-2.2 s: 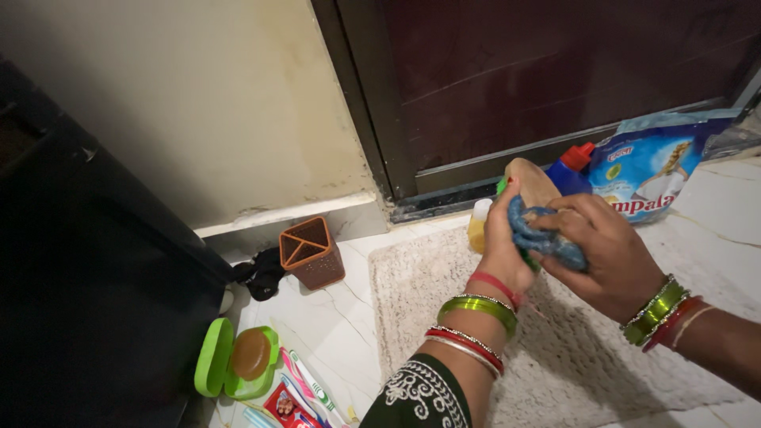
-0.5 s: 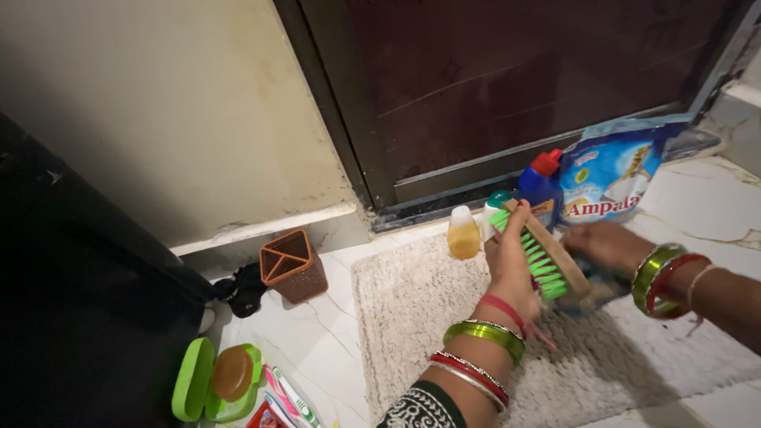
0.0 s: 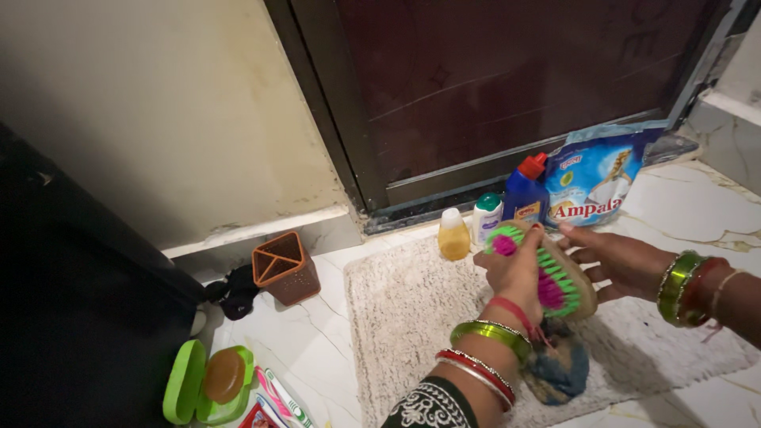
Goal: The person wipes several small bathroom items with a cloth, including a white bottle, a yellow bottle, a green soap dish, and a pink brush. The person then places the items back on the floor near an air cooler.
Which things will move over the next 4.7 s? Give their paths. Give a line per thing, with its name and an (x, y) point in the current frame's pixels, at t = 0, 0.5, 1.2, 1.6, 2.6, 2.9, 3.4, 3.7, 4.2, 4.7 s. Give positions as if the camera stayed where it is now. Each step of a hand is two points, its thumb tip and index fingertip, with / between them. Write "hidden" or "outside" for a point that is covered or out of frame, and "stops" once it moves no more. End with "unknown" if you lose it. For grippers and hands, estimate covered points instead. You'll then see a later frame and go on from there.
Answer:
wooden scrub brush with pink and green bristles: (545, 270) (589, 261) (627, 273) (617, 261) (615, 260) (615, 259) (617, 260) (622, 257) (627, 268) (627, 268)
blue cloth: (555, 366) (555, 366) (555, 366) (555, 366) (555, 366) (555, 366) (555, 366) (555, 366) (555, 366) (535, 373)
left hand: (537, 227)/(497, 247) (565, 257)/(539, 244) (617, 271)/(603, 252) (607, 259)/(598, 245) (590, 287)/(582, 248) (612, 293)/(589, 250) (608, 312)/(595, 268) (594, 312)/(581, 275) (547, 305)/(539, 270) (505, 314)/(492, 275)
right hand: (562, 228)/(554, 254) (592, 240)/(588, 254) (623, 272)/(638, 259) (618, 262)/(636, 245) (613, 299)/(642, 242) (613, 298)/(643, 246) (621, 319)/(621, 264) (612, 331)/(609, 276) (552, 335)/(546, 291) (542, 365)/(521, 331)

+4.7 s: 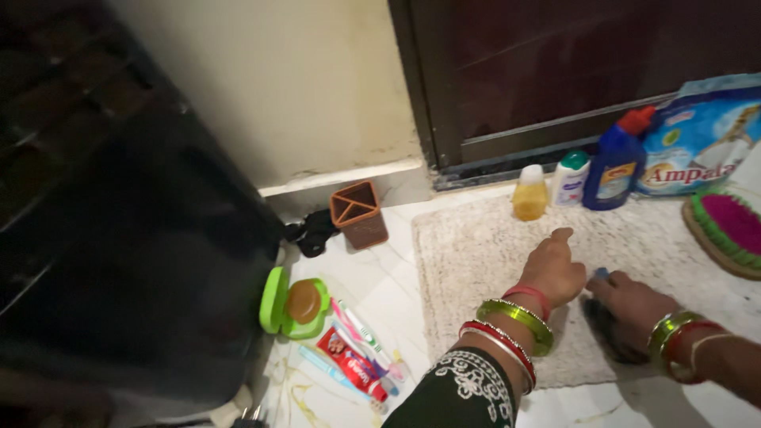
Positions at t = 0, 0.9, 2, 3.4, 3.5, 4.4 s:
blue cloth: (609, 321) (484, 223) (420, 186) (385, 262) (384, 262) (358, 288)
green hinged soap dish with soap: (295, 304) (295, 304) (295, 304) (295, 304) (295, 304) (313, 288)
left hand: (578, 265)/(567, 227) (480, 201)/(478, 196) (383, 156)/(391, 157) (316, 253)/(324, 228) (310, 257)/(319, 227) (338, 289)/(336, 278)
right hand: (610, 320)/(590, 287) (492, 194)/(493, 187) (402, 186)/(400, 167) (344, 238)/(372, 247) (344, 235)/(373, 249) (345, 307)/(339, 271)

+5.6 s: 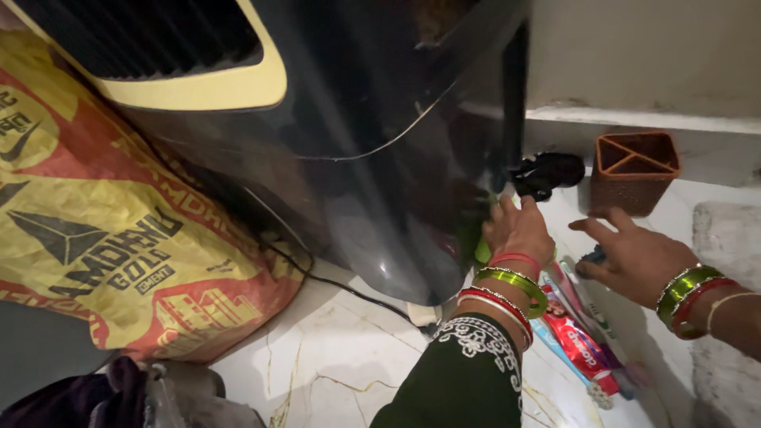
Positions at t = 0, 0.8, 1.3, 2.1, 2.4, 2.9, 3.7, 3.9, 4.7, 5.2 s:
blue cloth: (594, 256) (586, 272) (600, 293) (635, 305) (641, 298) (680, 286) outside outside outside outside
green hinged soap dish with soap: (487, 241) (523, 238) (547, 243) (587, 242) (596, 240) (610, 223) outside outside outside outside
left hand: (545, 240)/(526, 202) (523, 262)/(533, 230) (546, 256)/(531, 219) (566, 242)/(554, 194) (573, 238)/(569, 192) (568, 232)/(578, 184) (717, 233)/(732, 171) outside outside outside/(746, 286)
right hand: (579, 270)/(576, 229) (571, 281)/(566, 245) (597, 276)/(579, 237) (635, 289)/(635, 248) (636, 280)/(646, 246) (689, 274)/(684, 253) outside outside outside outside

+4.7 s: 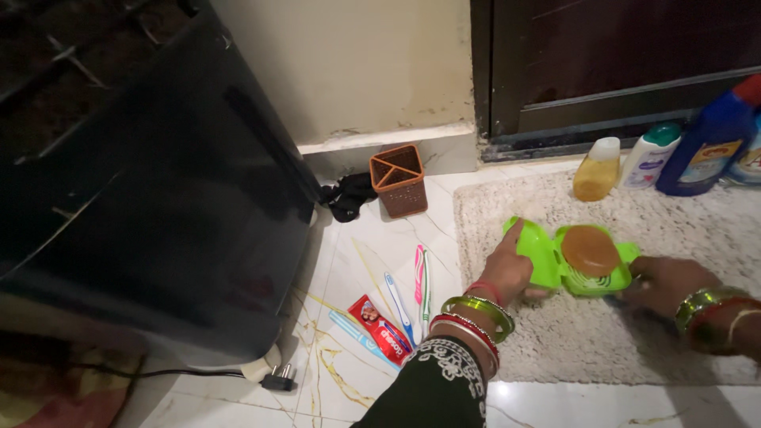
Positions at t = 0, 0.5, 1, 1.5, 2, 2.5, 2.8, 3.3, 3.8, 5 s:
blue cloth: (642, 307) (612, 233) (536, 242) (539, 264) (544, 277) (557, 280) (565, 243) (548, 257) (548, 276) (549, 275)
left hand: (527, 263)/(522, 220) (528, 250)/(498, 232) (526, 249)/(533, 242) (524, 241)/(525, 234) (515, 244)/(507, 228) (520, 237)/(512, 221) (523, 237)/(516, 221) (526, 235)/(523, 217) (518, 235)/(513, 217) (533, 252)/(512, 234)
right hand: (623, 298)/(630, 278) (610, 195)/(649, 188) (526, 265)/(521, 246) (542, 266)/(513, 243) (545, 271)/(558, 274) (559, 277)/(557, 275) (560, 214)/(553, 221) (558, 267)/(532, 230) (570, 282)/(534, 264) (564, 280)/(557, 268)

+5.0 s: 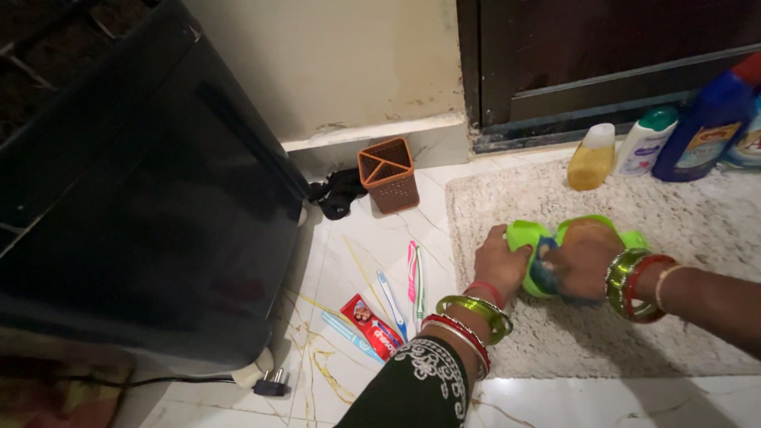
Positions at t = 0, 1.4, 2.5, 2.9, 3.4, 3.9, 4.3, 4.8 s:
blue cloth: (547, 269) (628, 296) (652, 270) (648, 269) (668, 321) (620, 312) (650, 291) outside
green hinged soap dish with soap: (564, 252) (583, 246) (582, 245) (582, 246) (585, 250) (580, 246) (622, 224) (749, 198)
left hand: (529, 246)/(508, 227) (581, 281)/(558, 259) (572, 268)/(544, 249) (583, 268)/(546, 249) (570, 233)/(534, 237) (555, 260)/(537, 238) (591, 232)/(580, 209) (724, 216)/(691, 181)
right hand: (562, 274)/(555, 262) (650, 314)/(627, 289) (683, 285)/(651, 266) (667, 260)/(656, 259) (635, 284)/(652, 288) (626, 276)/(648, 291) (667, 243)/(685, 264) outside

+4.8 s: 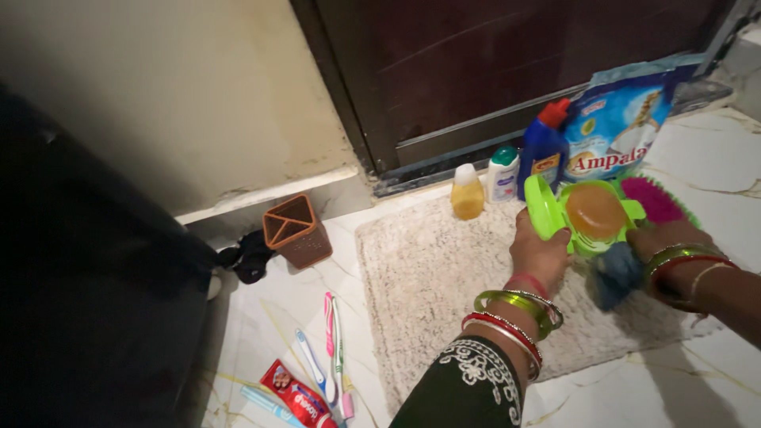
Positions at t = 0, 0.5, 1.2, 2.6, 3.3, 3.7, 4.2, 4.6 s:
blue cloth: (616, 275) (614, 282) (607, 286) (558, 303) (505, 289) (471, 306) (421, 271) (382, 265)
green hinged soap dish with soap: (583, 214) (580, 224) (573, 226) (559, 232) (559, 232) (559, 232) (559, 232) hidden
left hand: (567, 231)/(542, 206) (564, 239)/(542, 217) (570, 241)/(537, 218) (503, 241)/(490, 240) (454, 242)/(453, 253) (427, 248)/(428, 252) (388, 239)/(395, 249) (344, 233)/(348, 236)
right hand: (642, 252)/(645, 248) (628, 239)/(645, 247) (626, 245)/(645, 252) (551, 293)/(548, 275) (488, 253)/(491, 252) (450, 270)/(455, 269) (403, 240)/(402, 243) (355, 234)/(363, 229)

